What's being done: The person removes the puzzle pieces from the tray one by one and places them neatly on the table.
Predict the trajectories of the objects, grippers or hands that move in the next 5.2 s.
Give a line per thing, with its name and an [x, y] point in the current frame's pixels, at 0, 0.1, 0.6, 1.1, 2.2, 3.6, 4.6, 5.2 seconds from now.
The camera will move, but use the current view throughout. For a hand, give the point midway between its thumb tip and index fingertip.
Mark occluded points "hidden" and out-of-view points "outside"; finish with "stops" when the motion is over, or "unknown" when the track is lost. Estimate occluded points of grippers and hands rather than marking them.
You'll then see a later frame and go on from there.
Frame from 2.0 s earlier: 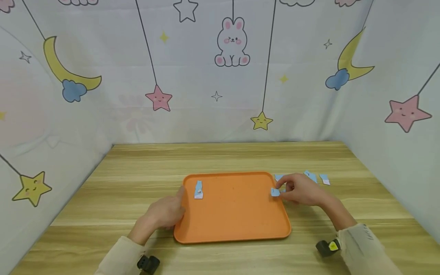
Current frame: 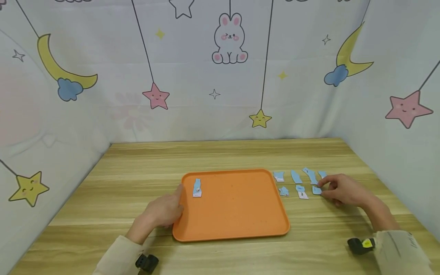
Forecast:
right hand: [313, 190] [313, 189] [299, 180] [280, 178] [237, 182] [207, 190] [196, 187] [195, 188]

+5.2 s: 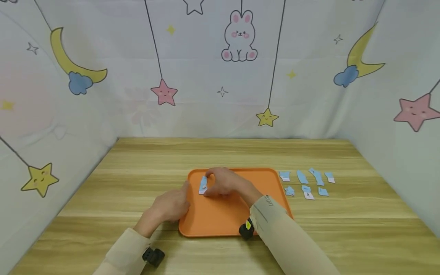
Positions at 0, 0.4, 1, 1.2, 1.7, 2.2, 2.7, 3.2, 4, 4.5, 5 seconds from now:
long light blue puzzle piece with a pink end: [203, 185] [207, 187] [218, 187] [222, 187] [232, 190] [244, 188] [254, 186] [263, 187] [285, 188] [305, 191] [327, 192]
right hand: [201, 184] [204, 185] [216, 186] [220, 186] [230, 188] [240, 186] [250, 185] [260, 186] [283, 187] [302, 188] [323, 189]

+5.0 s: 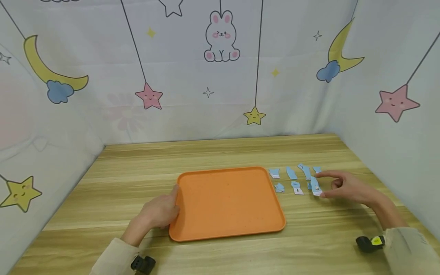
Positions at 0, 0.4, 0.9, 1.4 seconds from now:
long light blue puzzle piece with a pink end: [316, 186] [324, 188] stops

